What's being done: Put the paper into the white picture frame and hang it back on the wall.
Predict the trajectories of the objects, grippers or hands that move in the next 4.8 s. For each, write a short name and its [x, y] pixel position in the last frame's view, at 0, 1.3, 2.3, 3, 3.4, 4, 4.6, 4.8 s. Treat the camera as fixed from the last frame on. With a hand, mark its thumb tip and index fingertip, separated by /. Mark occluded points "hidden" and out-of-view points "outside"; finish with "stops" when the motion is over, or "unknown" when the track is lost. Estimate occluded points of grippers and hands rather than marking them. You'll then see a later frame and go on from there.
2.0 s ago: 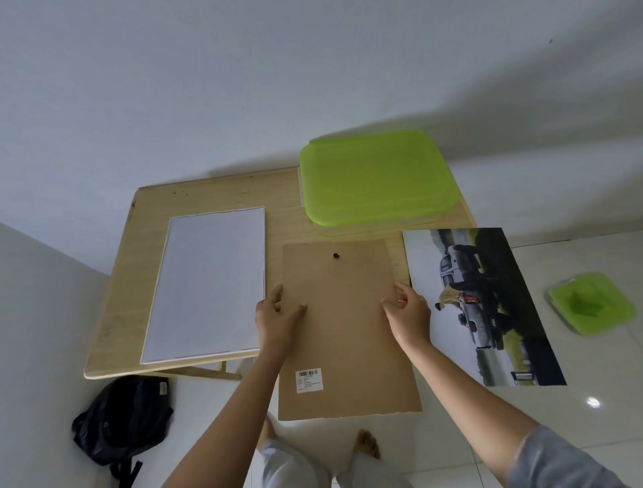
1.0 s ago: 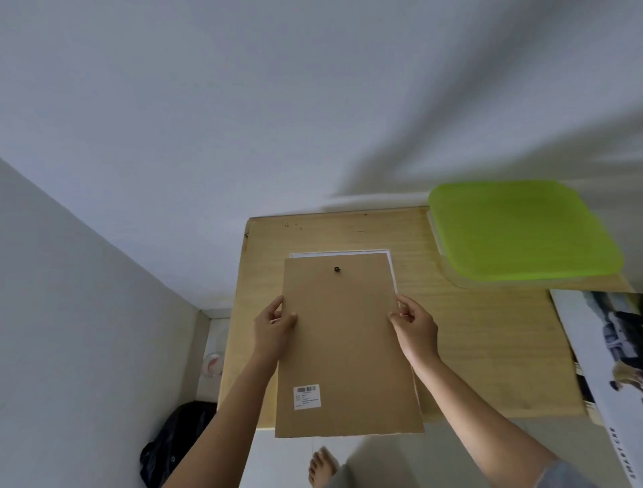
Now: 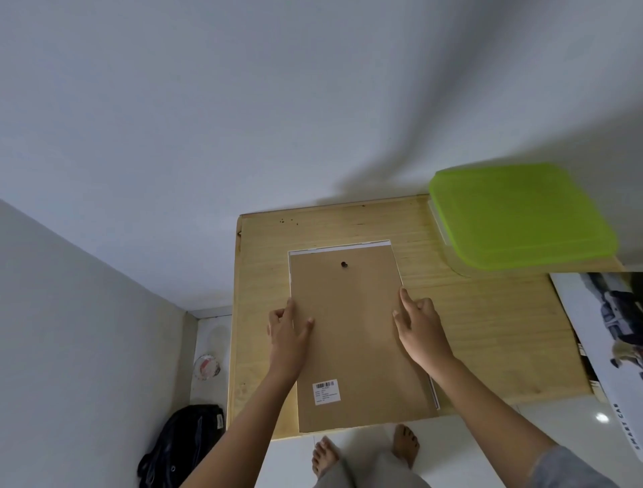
brown backing board: [356, 333] [355, 328] [355, 328] [355, 324] [353, 325] [353, 317] stops
left hand: [310, 316]/[287, 295] [308, 313]/[287, 295] [307, 327]/[290, 307] [330, 362]/[298, 317] [330, 381]/[295, 323] [330, 375]/[297, 323] [324, 371]/[293, 334] [322, 368]/[292, 335]
right hand: [396, 311]/[401, 288] [390, 306]/[399, 278] [391, 318]/[408, 283] [388, 347]/[407, 295] [386, 372]/[410, 304] [383, 361]/[412, 307] [393, 384]/[414, 326] [390, 377]/[413, 324]

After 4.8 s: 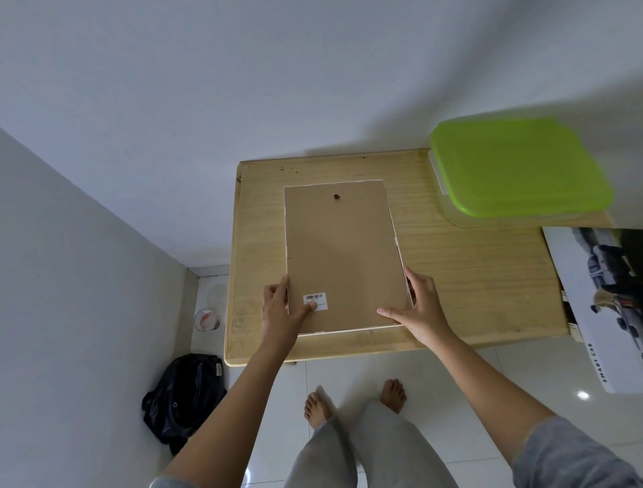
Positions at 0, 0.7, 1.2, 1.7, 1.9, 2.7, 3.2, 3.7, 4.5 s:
left hand: [315, 301]/[287, 272] [304, 308]/[286, 288] [302, 307]/[286, 299] [297, 323]/[290, 311] [299, 322]/[291, 316] [293, 333]/[291, 323] [312, 331]/[291, 322] [308, 328]/[289, 323] [282, 288]/[274, 282]
right hand: [379, 312]/[403, 267] [386, 313]/[400, 271] [383, 313]/[399, 271] [400, 304]/[402, 272] [401, 305]/[402, 273] [405, 321]/[403, 278] [404, 322]/[403, 278] [398, 318]/[403, 278] [378, 271]/[381, 244]

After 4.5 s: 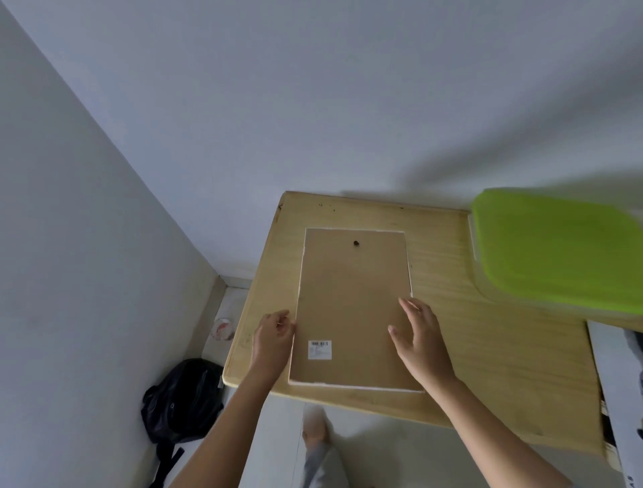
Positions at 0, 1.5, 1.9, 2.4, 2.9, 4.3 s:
left hand: [292, 319]/[287, 312] [325, 269]/[302, 245] [316, 269]/[301, 253] [311, 278]/[304, 270] [299, 296]/[299, 291] [336, 356]/[297, 319]
right hand: [392, 326]/[400, 299] [363, 271]/[389, 257] [377, 271]/[393, 257] [396, 278]/[410, 261] [399, 278]/[408, 261] [391, 332]/[413, 292]

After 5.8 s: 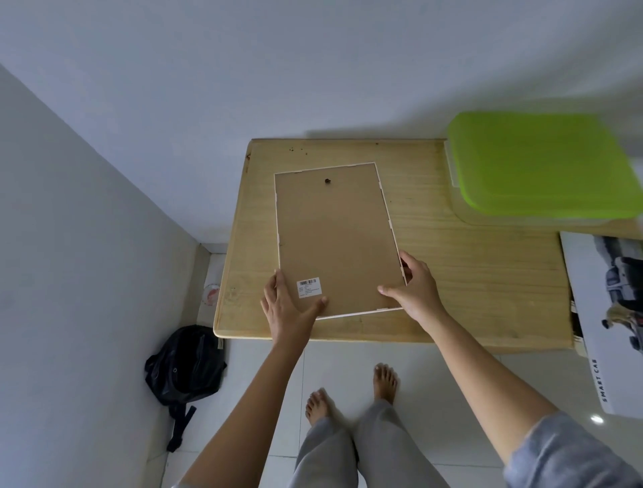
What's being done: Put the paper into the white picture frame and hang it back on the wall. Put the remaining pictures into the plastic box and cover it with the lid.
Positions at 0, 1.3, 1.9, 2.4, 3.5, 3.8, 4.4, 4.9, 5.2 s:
white picture frame with paper: [335, 238] [319, 99] [302, 124] outside outside outside outside outside outside
left hand: [326, 295]/[276, 267] [321, 74]/[270, 13] [193, 44]/[161, 1] outside unknown
right hand: [378, 288]/[394, 252] [376, 176]/[365, 139] [400, 90]/[412, 64] outside unknown

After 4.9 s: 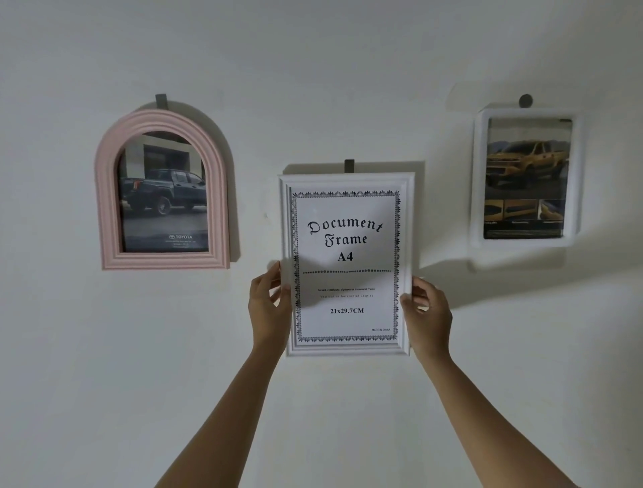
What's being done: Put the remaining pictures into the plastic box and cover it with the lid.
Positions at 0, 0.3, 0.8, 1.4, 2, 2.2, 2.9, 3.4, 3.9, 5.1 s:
white picture frame with paper: [347, 266] [351, 266] [362, 347] stops
left hand: [284, 286]/[279, 261] [289, 281]/[278, 257] [398, 461]/[386, 422] outside outside outside outside outside outside outside
right hand: [406, 298]/[407, 281] [413, 297]/[417, 280] [503, 460]/[504, 430] outside outside outside outside outside outside unknown

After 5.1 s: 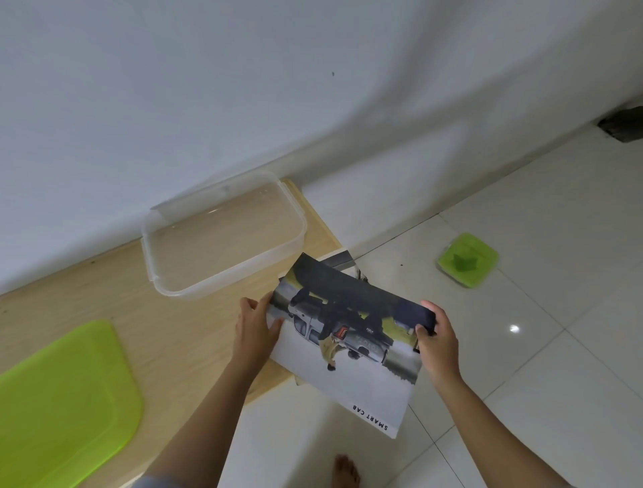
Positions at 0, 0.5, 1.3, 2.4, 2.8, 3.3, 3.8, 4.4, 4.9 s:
large pickup truck picture: [347, 339] [351, 277] [218, 227] [217, 224] [248, 224] stops
stack of car interior pictures: [342, 265] [342, 265] [342, 265] [342, 265] [342, 265] [364, 315] [358, 280] [221, 222] [219, 232]
left hand: [283, 314]/[269, 290] [266, 265]/[254, 236] [169, 262]/[147, 247] [220, 249]/[199, 232] [267, 277]/[250, 263] [344, 326]/[313, 315] [335, 300]/[307, 286] [199, 249]/[164, 233] [214, 256]/[189, 253]
right hand: [421, 329]/[420, 302] [433, 265]/[436, 236] [265, 181]/[266, 173] [253, 228]/[254, 202] [335, 240]/[335, 221] [395, 313]/[394, 293] [396, 271]/[386, 245] [254, 190]/[240, 170] [243, 203]/[230, 195]

